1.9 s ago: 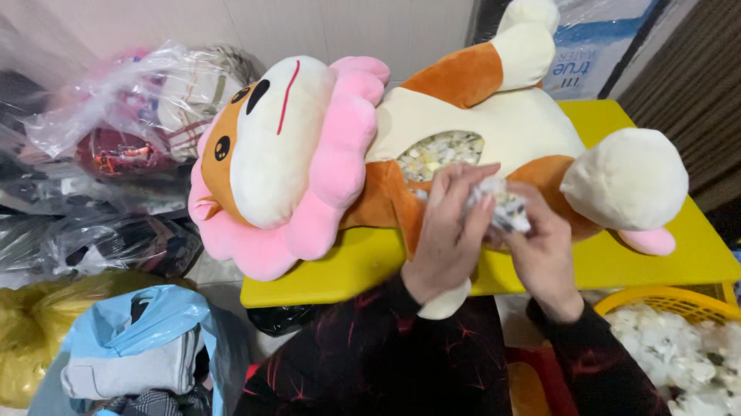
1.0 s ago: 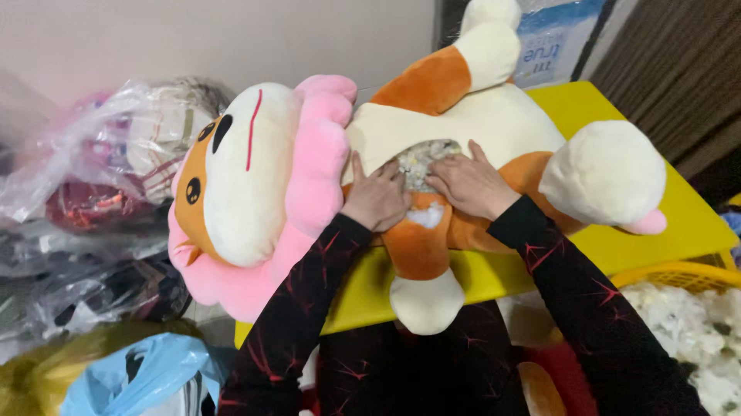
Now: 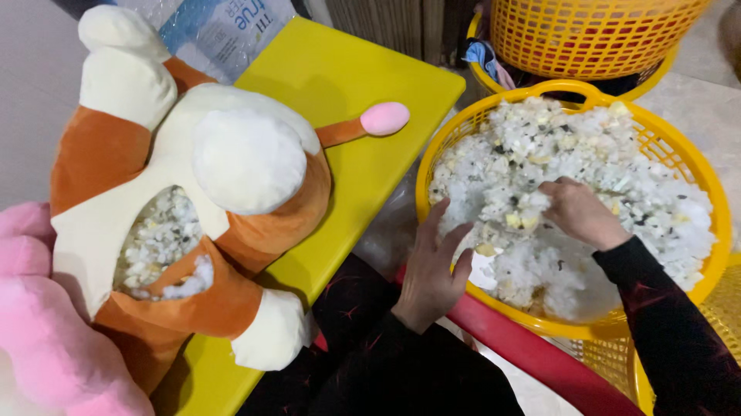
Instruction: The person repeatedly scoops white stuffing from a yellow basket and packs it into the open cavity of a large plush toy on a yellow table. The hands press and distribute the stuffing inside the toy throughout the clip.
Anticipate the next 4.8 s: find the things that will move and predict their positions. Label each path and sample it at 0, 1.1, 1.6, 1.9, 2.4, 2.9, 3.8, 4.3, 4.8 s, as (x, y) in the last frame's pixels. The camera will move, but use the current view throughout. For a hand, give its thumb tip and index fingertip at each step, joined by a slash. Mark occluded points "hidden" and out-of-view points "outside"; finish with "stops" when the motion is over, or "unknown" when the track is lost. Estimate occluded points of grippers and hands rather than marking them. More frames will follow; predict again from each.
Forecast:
large plush lion with pink mane: (122, 231) (122, 231) (122, 231) (127, 231) (165, 215) (129, 230) (114, 238) stops
handful of white stuffing: (527, 206) (464, 231) (139, 284) (123, 246) hidden hidden hidden hidden hidden
handful of white stuffing: hidden hidden hidden hidden hidden hidden (463, 207) (457, 212) (177, 293)
left hand: (472, 256)/(471, 226) (447, 219)/(463, 204) (125, 298)/(116, 276) (113, 301)/(83, 253) (169, 282)/(164, 261) (127, 323)/(120, 278) (436, 260)/(439, 236) (445, 242)/(424, 200) (134, 321)/(121, 303)
right hand: (545, 214)/(542, 193) (535, 239)/(533, 200) (168, 267)/(137, 260) (173, 238)/(119, 225) (229, 243)/(213, 235) (219, 270)/(170, 243) (471, 215)/(466, 192) (474, 234)/(478, 184) (219, 282)/(193, 275)

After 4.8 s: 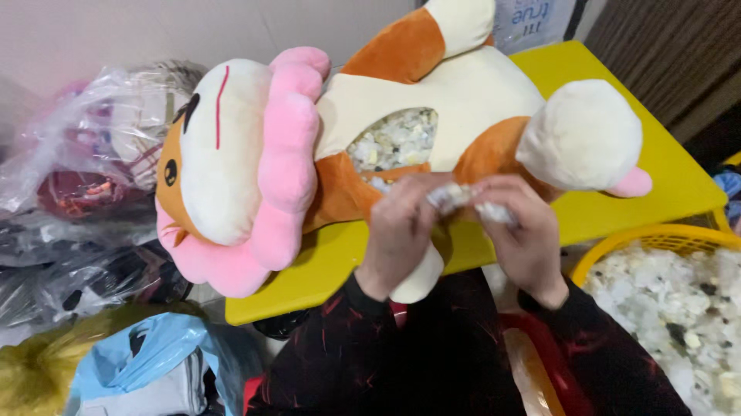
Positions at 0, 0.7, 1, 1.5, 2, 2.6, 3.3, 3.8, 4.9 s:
large plush lion with pink mane: (361, 133) (361, 129) (371, 133) (363, 133) (370, 116) (370, 116) (370, 116) (370, 116) (360, 123)
handful of white stuffing: (465, 202) (389, 153) hidden hidden hidden hidden hidden hidden hidden
handful of white stuffing: hidden hidden hidden hidden hidden hidden (683, 337) (711, 355) (388, 121)
left hand: (428, 199)/(444, 180) (364, 190)/(383, 156) (359, 192)/(353, 180) (354, 187)/(366, 171) (580, 323)/(604, 304) (659, 396)/(677, 362) (688, 356)/(672, 321) (676, 355)/(691, 337) (361, 149)/(369, 113)
right hand: (483, 216)/(477, 197) (404, 201)/(388, 137) (436, 207)/(412, 164) (428, 196)/(398, 150) (673, 329)/(677, 288) (704, 389)/(734, 345) (690, 378)/(703, 307) outside (414, 127)/(404, 102)

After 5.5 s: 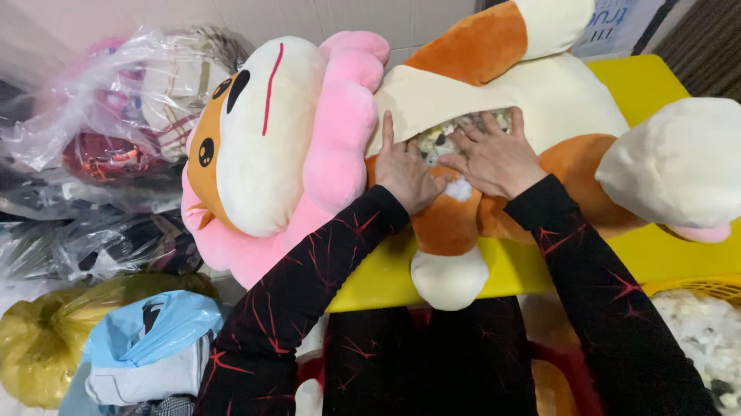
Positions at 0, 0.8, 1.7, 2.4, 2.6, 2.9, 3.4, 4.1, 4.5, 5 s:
large plush lion with pink mane: (423, 127) (406, 104) (406, 104) (406, 104) (406, 104) (406, 104) (422, 131) (426, 117) (429, 126) (423, 117)
handful of white stuffing: hidden hidden outside outside outside (650, 322) (465, 137) hidden hidden hidden
left hand: (446, 180)/(421, 146) (698, 402)/outside outside outside outside (632, 351)/(657, 301) (452, 174)/(450, 149) (435, 163)/(434, 150) (455, 160)/(427, 72) (438, 175)/(413, 86)
right hand: (444, 159)/(456, 131) outside outside outside outside (664, 360)/(671, 328) (490, 160)/(472, 143) (471, 157)/(455, 125) (452, 154)/(462, 65) (470, 155)/(474, 71)

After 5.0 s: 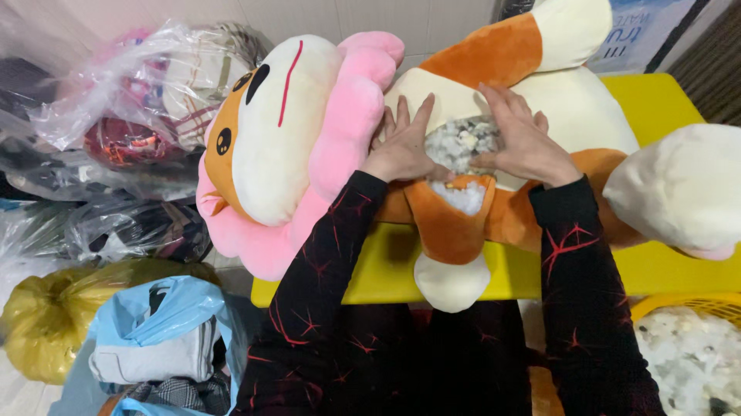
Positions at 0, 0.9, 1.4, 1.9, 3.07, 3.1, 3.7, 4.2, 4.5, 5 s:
large plush lion with pink mane: (431, 129) (432, 131) (428, 126) (428, 126) (428, 126) (428, 126) (433, 146) (425, 135) (428, 134) (434, 126)
handful of white stuffing: hidden hidden hidden hidden (645, 352) (632, 339) (469, 156) hidden hidden hidden
left hand: (442, 185)/(422, 98) (421, 138)/(418, 72) (538, 175)/(537, 130) outside (620, 341)/(641, 325) (599, 324)/(623, 308) (438, 164)/(426, 157) (446, 163)/(409, 83) (426, 146)/(407, 72) (445, 134)/(418, 85)
right hand: (474, 168)/(483, 87) (488, 180)/(498, 121) (713, 415)/(734, 380) outside (637, 370)/(652, 333) (629, 363)/(636, 322) (492, 188)/(505, 144) (467, 143)/(476, 111) (454, 140)/(462, 100) (480, 125)/(484, 83)

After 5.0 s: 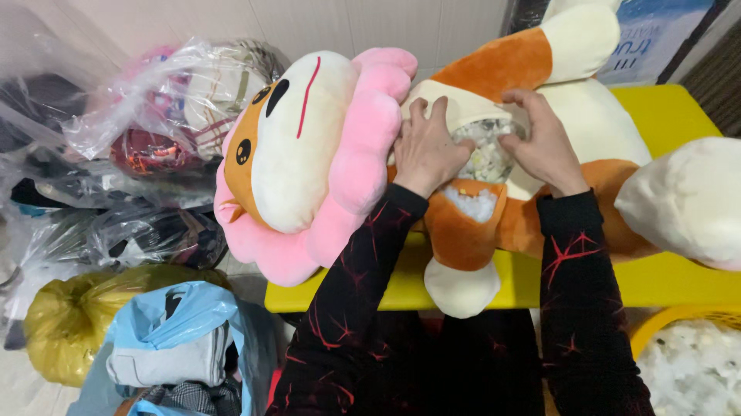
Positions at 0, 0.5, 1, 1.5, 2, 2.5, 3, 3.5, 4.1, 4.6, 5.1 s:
large plush lion with pink mane: (452, 139) (451, 147) (446, 147) (450, 136) (450, 136) (450, 136) (450, 136) (434, 143) (445, 155) (443, 165) (444, 165)
handful of white stuffing: hidden hidden hidden hidden hidden outside outside (516, 152) hidden hidden hidden
left hand: (467, 148)/(441, 100) (456, 130)/(453, 111) (448, 141)/(454, 78) (636, 375)/(657, 356) outside outside outside (517, 187)/(520, 145) (465, 191)/(456, 161) (499, 195)/(511, 149) (493, 161)/(494, 121)
right hand: (502, 140)/(506, 99) (488, 187)/(507, 121) (506, 137)/(510, 92) outside/(670, 410) outside outside outside (519, 184)/(518, 157) (480, 175)/(500, 92) (523, 169)/(518, 104) (516, 135)/(519, 99)

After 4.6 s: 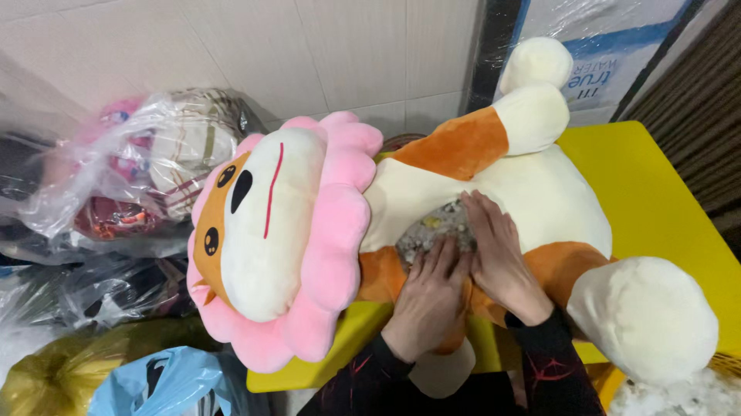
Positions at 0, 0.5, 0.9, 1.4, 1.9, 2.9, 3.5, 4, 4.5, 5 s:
large plush lion with pink mane: (411, 220) (411, 220) (411, 222) (411, 218) (410, 219) (410, 216) (415, 219) (401, 219) (405, 188) (405, 188)
left hand: (454, 291)/(463, 245) (444, 265)/(441, 228) (443, 266)/(436, 205) (430, 251)/(416, 173) (433, 272)/(417, 198) (407, 206)/(404, 183) (448, 201)/(444, 184) (444, 250)/(442, 203) outside outside
right hand: (478, 255)/(467, 197) (470, 218)/(470, 185) (490, 219)/(486, 191) (451, 239)/(468, 179) (463, 232)/(456, 185) (453, 201)/(469, 149) (483, 221)/(495, 191) (491, 264)/(503, 231) outside outside

